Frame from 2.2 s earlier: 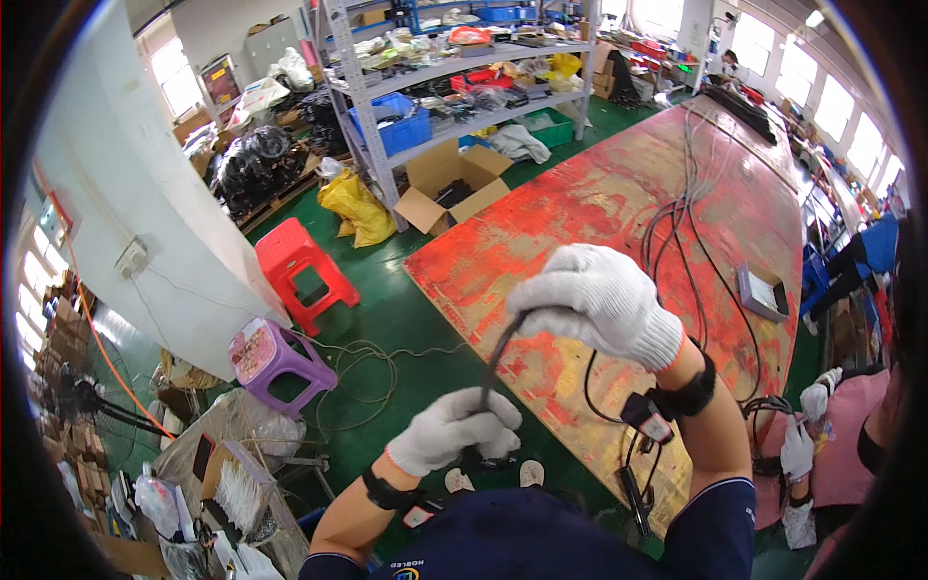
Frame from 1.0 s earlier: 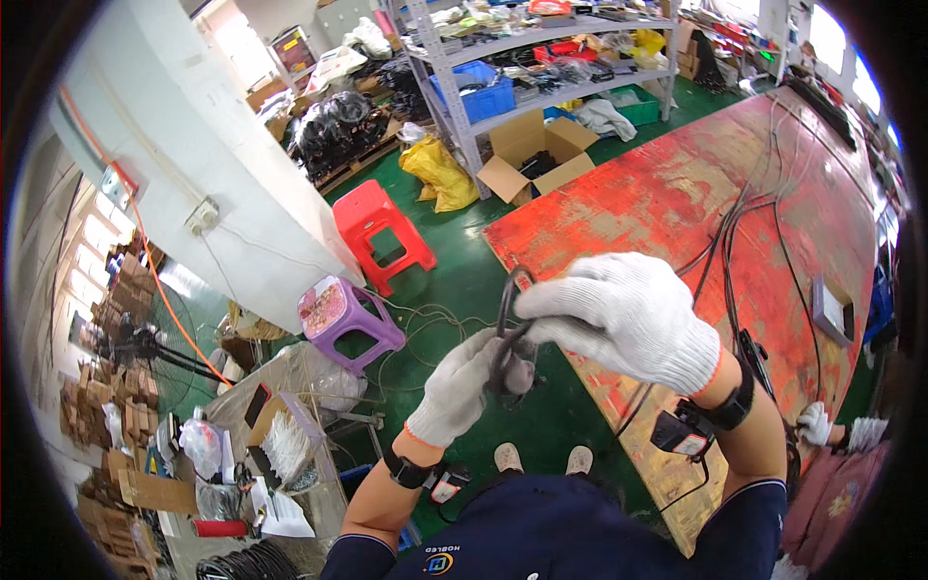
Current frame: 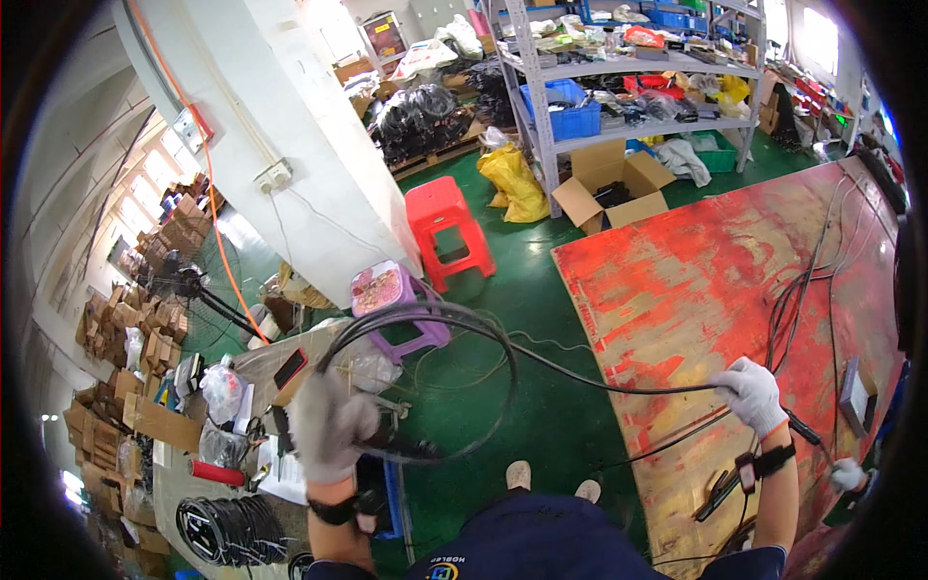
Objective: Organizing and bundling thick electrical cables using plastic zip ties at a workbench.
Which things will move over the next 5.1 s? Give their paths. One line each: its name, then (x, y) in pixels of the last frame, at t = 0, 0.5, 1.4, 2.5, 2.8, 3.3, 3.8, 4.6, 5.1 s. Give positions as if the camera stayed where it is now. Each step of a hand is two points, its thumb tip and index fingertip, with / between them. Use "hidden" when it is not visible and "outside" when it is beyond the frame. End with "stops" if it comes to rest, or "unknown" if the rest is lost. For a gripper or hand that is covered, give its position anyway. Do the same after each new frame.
thick black electrical cable: (428, 341) (566, 364) (438, 380) (415, 423) (476, 450) (413, 496) (353, 519) (301, 514) (310, 524)
left hand: (325, 384)/(348, 394) (531, 352)/(548, 371) (398, 370)/(412, 383) (398, 432)/(399, 429) (471, 474)/(480, 463) (432, 525)/(446, 518) (371, 548)/(378, 552) (307, 522)/(314, 524) (308, 543)/(321, 545)
right hand: (726, 392)/(723, 382) (579, 426)/(573, 402) (654, 437)/(649, 427) (715, 390)/(719, 374) (544, 500)/(524, 490) (444, 498)/(411, 485) (378, 517)/(365, 510) (287, 499)/(276, 500) (347, 426)/(354, 411)

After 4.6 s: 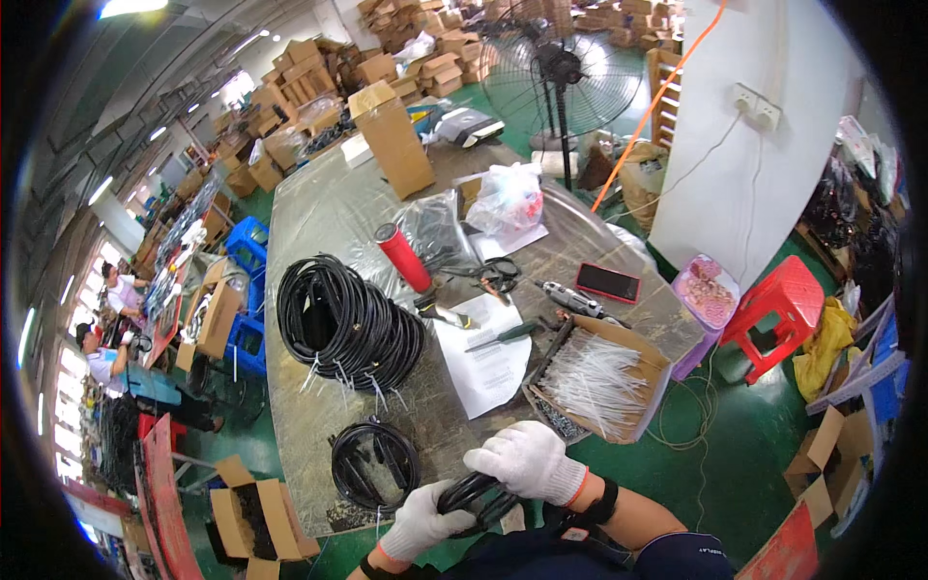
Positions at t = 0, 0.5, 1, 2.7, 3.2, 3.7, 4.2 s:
thick black electrical cable: (478, 500) (458, 481) (407, 474) (386, 500) (385, 495) (402, 529) (375, 490)
white plastic zip tie: hidden hidden (455, 494) (389, 495) (402, 505) (414, 514) (426, 523)
left hand: (473, 510)/(471, 504) (437, 507)/(444, 514) (420, 507)/(394, 481) (413, 520)/(389, 478) (426, 527)/(407, 491) (416, 517)/(401, 486) (407, 522)/(388, 489)
right hand: (484, 473)/(471, 462) (594, 418)/(613, 409) (489, 508)/(490, 500) (406, 505)/(411, 487) (409, 507)/(398, 493) (410, 503)/(402, 497) (461, 441)/(446, 427)

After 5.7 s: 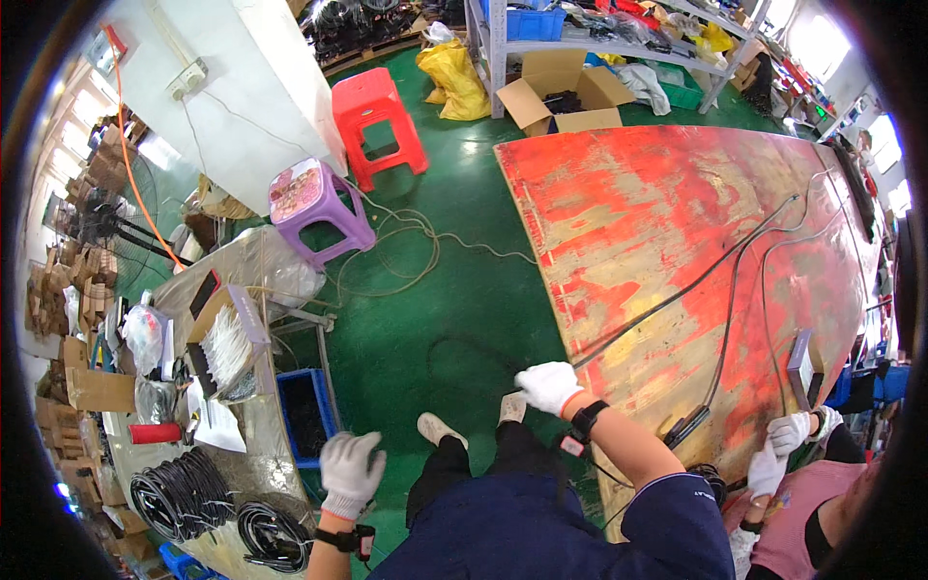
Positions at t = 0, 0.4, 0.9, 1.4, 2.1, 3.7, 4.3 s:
thick black electrical cable: (652, 309) (559, 312) (726, 264) (441, 366) (642, 301) (440, 320) (457, 343)
left hand: (381, 456)/(374, 439) (444, 372)/(435, 371) (414, 350)/(415, 362) (430, 373)/(413, 353) (408, 335)/(401, 317) (132, 370)/(142, 369) (402, 325)/(427, 326)
right hand: (522, 393)/(528, 388) (673, 303)/(678, 284) (837, 294)/(839, 291) (459, 392)/(458, 338) (896, 286)/(890, 274) (724, 282)/(724, 265) (582, 400)/(632, 353)

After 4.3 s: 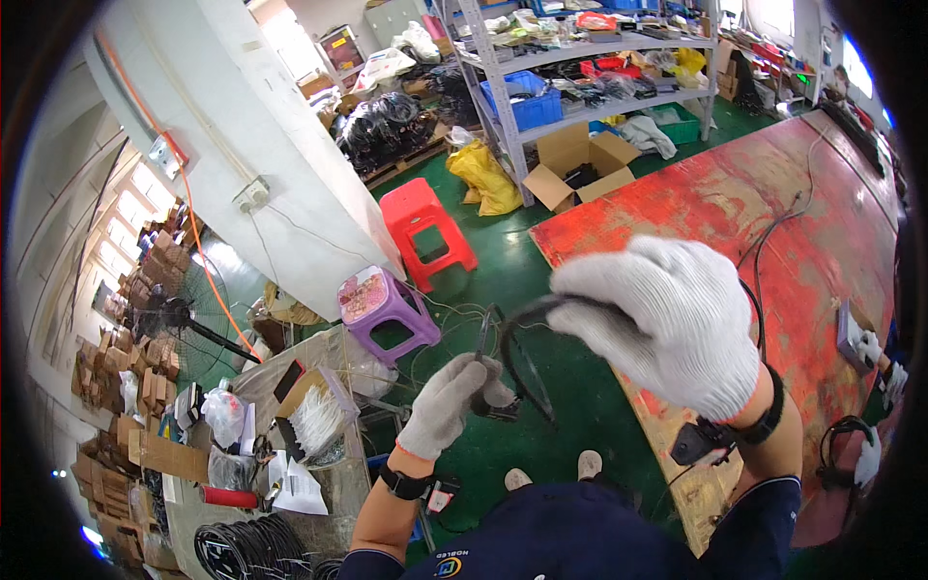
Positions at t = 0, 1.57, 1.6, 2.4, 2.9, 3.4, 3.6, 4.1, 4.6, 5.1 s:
thick black electrical cable: (510, 348) (541, 346) (540, 346) (540, 346) (351, 345) (413, 334) (505, 267) (517, 374) (389, 329) (516, 355)
left hand: (474, 363)/(493, 364) (448, 384)/(484, 429) (449, 384)/(482, 430) (429, 438)/(458, 464) (251, 441)/(285, 467) (358, 324)/(384, 335) (392, 350)/(407, 374) (349, 430)/(384, 467) (270, 384)/(284, 377) (477, 347)/(495, 358)
right hand: (563, 322)/(576, 290) (625, 216)/(624, 210) (627, 217)/(626, 210) (634, 239)/(617, 221) (714, 271)/(711, 262) (661, 385)/(663, 374) (673, 336)/(675, 306) (613, 345)/(600, 308) (719, 350)/(721, 336) (573, 326)/(591, 293)

